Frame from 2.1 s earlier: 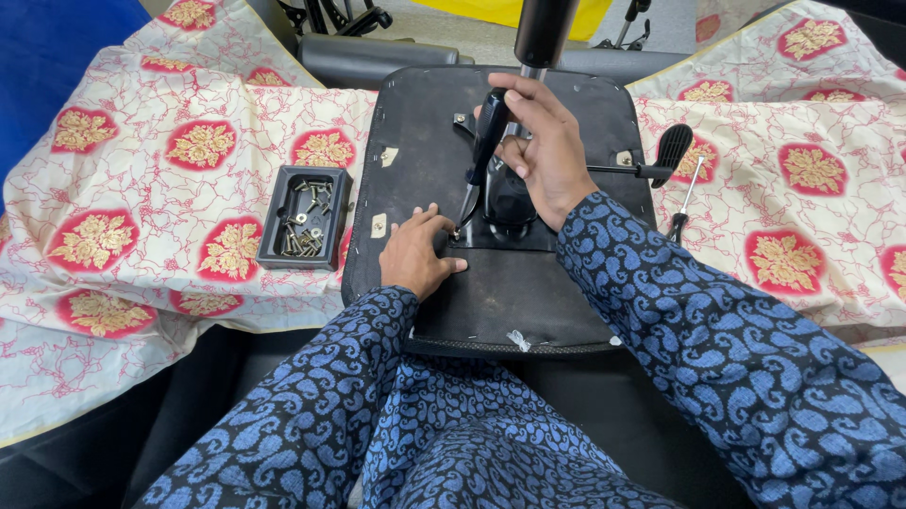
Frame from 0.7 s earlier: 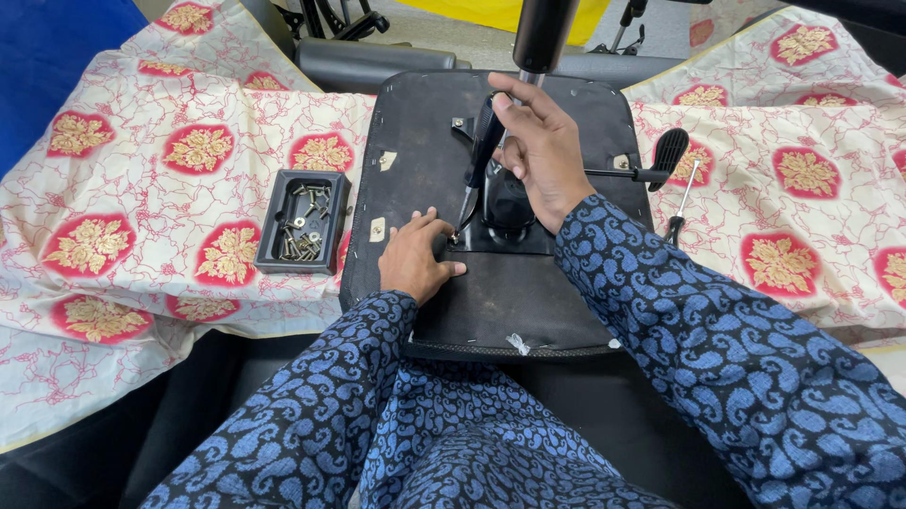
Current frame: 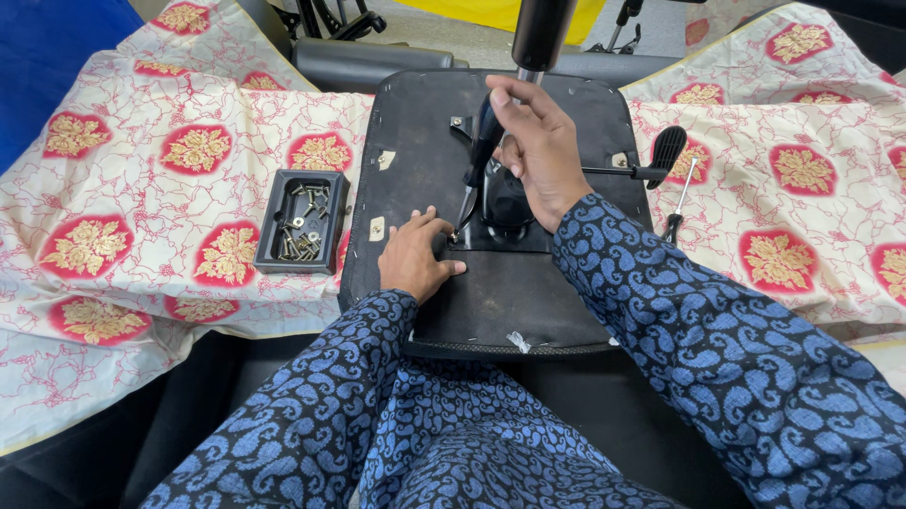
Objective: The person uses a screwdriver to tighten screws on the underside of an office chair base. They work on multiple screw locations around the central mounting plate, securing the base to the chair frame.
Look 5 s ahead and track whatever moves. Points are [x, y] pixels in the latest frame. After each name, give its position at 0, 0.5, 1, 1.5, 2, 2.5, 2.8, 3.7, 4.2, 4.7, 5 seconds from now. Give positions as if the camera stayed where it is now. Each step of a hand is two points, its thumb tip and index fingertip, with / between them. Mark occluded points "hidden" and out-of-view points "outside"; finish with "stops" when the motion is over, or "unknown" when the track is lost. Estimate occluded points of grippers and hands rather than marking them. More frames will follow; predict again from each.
large black-handled screwdriver: [477, 165] [481, 166] [630, 159] [714, 214] [682, 230] stops
left hand: [462, 271]/[449, 234] [462, 270]/[449, 232] [460, 270]/[449, 233] [460, 270]/[449, 234] [461, 271]/[448, 234] [460, 271]/[448, 233] [459, 270]/[448, 231] [458, 270]/[444, 223] [458, 269]/[437, 214] [459, 267]/[423, 216] [460, 269]/[425, 214]
right hand: [500, 103]/[487, 86] [489, 120]/[493, 86] [710, 139]/[690, 139] [728, 238]/[716, 244] [725, 253]/[720, 263] [581, 138]/[573, 159] [445, 201]/[452, 198] [451, 234]/[458, 236] [454, 234]/[449, 241] [452, 235]/[436, 221] [458, 239]/[445, 226]

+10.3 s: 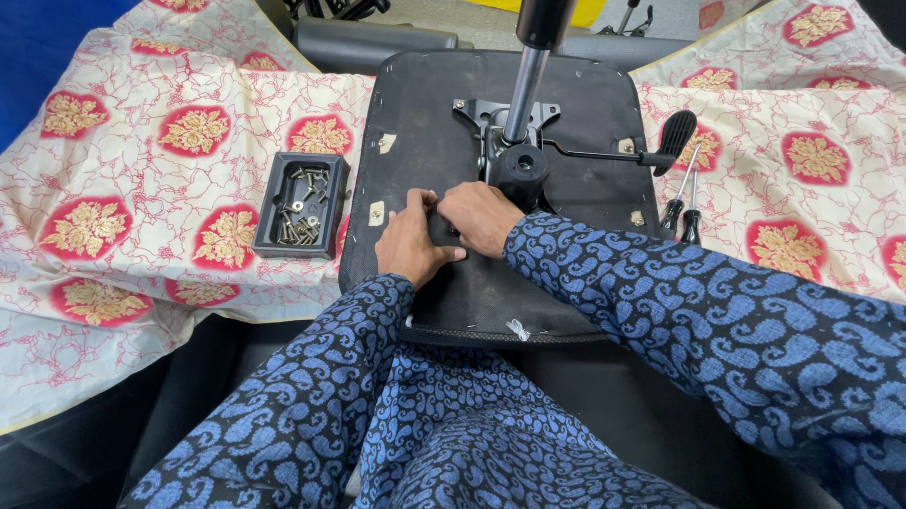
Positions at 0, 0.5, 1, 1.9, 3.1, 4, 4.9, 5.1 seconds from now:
large black-handled screwdriver: [691, 218] [691, 218] [691, 218] [691, 218] [696, 221] [703, 178] [619, 180] [607, 179]
left hand: [461, 257]/[430, 201] [461, 255]/[429, 202] [445, 224]/[437, 204] [320, 199]/[268, 177] [476, 270]/[441, 194] [482, 261]/[468, 227] [529, 310]/[554, 227] [531, 311]/[546, 231]
right hand: [462, 229]/[457, 222] [456, 221]/[448, 210] [444, 213]/[443, 205] [464, 213]/[469, 215] [688, 251]/[709, 260] [778, 133]/[777, 127] [603, 170]/[654, 124] [604, 148]/[628, 117]

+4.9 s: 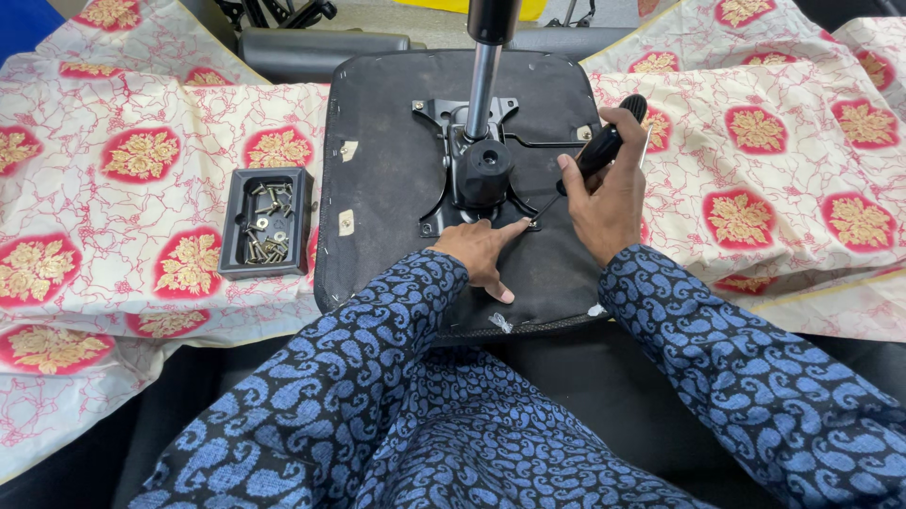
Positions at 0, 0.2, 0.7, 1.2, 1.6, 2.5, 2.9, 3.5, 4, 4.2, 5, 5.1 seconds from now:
large black-handled screwdriver: [579, 170] [566, 169] [576, 165] [561, 166] [557, 162] [567, 158] stops
left hand: [506, 304]/[524, 220] [508, 304]/[516, 225] [457, 261]/[417, 205] [460, 267]/[412, 206] stops
right hand: [562, 161]/[605, 113] [560, 139]/[580, 108] [586, 117]/[596, 98] [558, 115]/[560, 98] [570, 119]/[568, 92] [582, 102]/[590, 88] [602, 103]/[595, 90] [592, 102]/[590, 91] [588, 100]/[591, 96] [600, 111]/[598, 93] [588, 103]/[594, 92] [596, 103]/[596, 87]

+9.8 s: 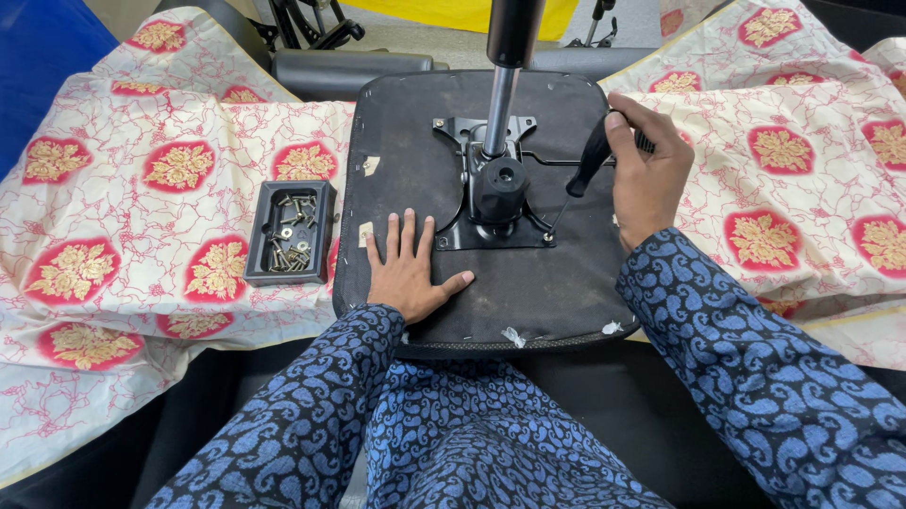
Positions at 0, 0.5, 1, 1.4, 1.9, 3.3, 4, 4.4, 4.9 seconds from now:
left hand: [472, 278]/[426, 219] [473, 279]/[427, 220] [473, 280]/[427, 221] [472, 279]/[426, 219] [470, 278]/[424, 219] [521, 313]/[536, 232] stops
right hand: [612, 122]/[610, 105] [617, 122]/[614, 112] [613, 122]/[609, 110] [601, 125]/[602, 105] [626, 122]/[615, 107] [621, 112]/[613, 88] [611, 104]/[610, 95] stops

